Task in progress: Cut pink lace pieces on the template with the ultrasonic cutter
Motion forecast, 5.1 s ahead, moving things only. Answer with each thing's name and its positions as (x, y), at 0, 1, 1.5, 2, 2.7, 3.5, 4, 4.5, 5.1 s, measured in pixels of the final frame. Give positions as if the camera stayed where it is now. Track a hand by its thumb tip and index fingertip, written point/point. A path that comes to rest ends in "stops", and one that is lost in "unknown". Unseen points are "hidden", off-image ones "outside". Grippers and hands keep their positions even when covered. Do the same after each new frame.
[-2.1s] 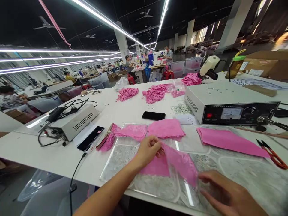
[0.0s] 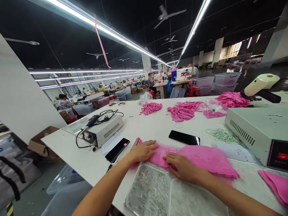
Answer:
sheer pink lace piece: hidden (197, 157) (198, 157) (198, 182) (197, 204) stops
sheer pink lace piece: hidden hidden hidden hidden (201, 160) (199, 158) (195, 158) (189, 157) (241, 147)
left hand: (155, 155)/(157, 148) (188, 162)/(186, 156) (189, 154)/(187, 149) (173, 179)/(175, 184) (191, 167)/(189, 160) (189, 163)/(189, 157) (187, 162)/(187, 157) (187, 154)/(184, 148) (226, 159)/(218, 153)
right hand: (170, 166)/(167, 169) (207, 166)/(208, 163) (208, 164)/(207, 160) (230, 193)/(222, 197) (212, 167)/(209, 170) (201, 166)/(199, 164) (201, 164)/(199, 169) (186, 154)/(186, 151) (251, 142)/(249, 147)

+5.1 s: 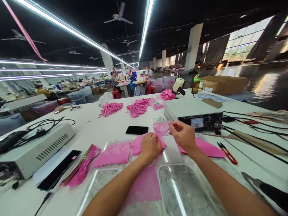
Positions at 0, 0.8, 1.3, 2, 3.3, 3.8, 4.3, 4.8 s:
sheer pink lace piece: (162, 129) (194, 176) (194, 176) (194, 176) hidden hidden hidden hidden
plain pink lining piece: hidden (197, 143) (194, 143) (195, 155) (196, 175) (193, 179) stops
plain pink lining piece: hidden hidden hidden hidden hidden (190, 175) (150, 171) (148, 187)
left hand: (160, 140)/(157, 137) (187, 147)/(185, 143) (187, 144)/(185, 140) (178, 153)/(177, 157) (178, 189)/(181, 197) (177, 176)/(180, 180) (147, 154)/(152, 169) (134, 184)/(138, 175)
right hand: (167, 125)/(168, 128) (207, 148)/(207, 151) (199, 149)/(196, 148) (210, 163)/(205, 164) (221, 189)/(211, 184) (208, 179)/(202, 177) (150, 172)/(146, 180) (163, 168)/(164, 172)

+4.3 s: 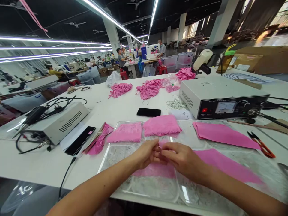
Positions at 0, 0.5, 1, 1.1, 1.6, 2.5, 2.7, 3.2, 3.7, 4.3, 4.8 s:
plain pink lining piece: (223, 166) (223, 166) (223, 166) (223, 166) (223, 166) (210, 160) (219, 160) (223, 159) stops
plain pink lining piece: (161, 150) (158, 162) (156, 163) (155, 163) (153, 163) (142, 155) stops
left hand: (161, 136)/(165, 149) (146, 160)/(150, 152) (139, 162)/(143, 154) (137, 162)/(141, 154) (135, 162)/(140, 153) (169, 167)/(175, 165) (191, 168)/(199, 170) (195, 178)/(200, 178) (192, 180)/(198, 181) (194, 181)/(198, 182) (190, 179)/(196, 182)
right hand: (166, 152)/(161, 159) (177, 149)/(177, 153) (172, 148)/(170, 151) (171, 148)/(169, 151) (169, 149)/(164, 149) (230, 169)/(222, 168) (250, 175)/(240, 171) (258, 173)/(256, 178) (257, 173)/(260, 181) (260, 174)/(264, 183) (251, 166)/(249, 170)

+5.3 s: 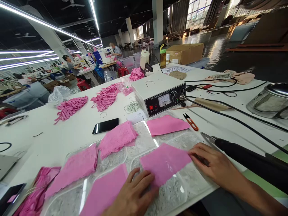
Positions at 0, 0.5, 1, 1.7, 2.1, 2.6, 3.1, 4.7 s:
left hand: (149, 193)/(157, 189) (152, 194)/(156, 174) (154, 197)/(158, 173) (158, 179)/(164, 167) (175, 165)/(181, 155) (175, 164)/(179, 154) (175, 164)/(179, 153) (178, 168)/(181, 156)
right hand: (192, 156)/(188, 156) (198, 164)/(189, 158) (194, 157)/(185, 150) (201, 162)/(191, 157) (201, 167)/(190, 162) stops

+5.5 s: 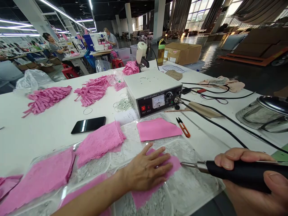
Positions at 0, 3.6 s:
ultrasonic cutter with black handle: (243, 173) outside
left hand: (167, 180)/(171, 166) (99, 191)/(105, 186)
right hand: (258, 170)/(246, 164) outside/(142, 192)

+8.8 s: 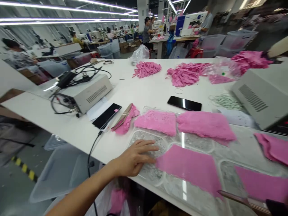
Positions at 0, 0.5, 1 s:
ultrasonic cutter with black handle: hidden (215, 174) (201, 170)

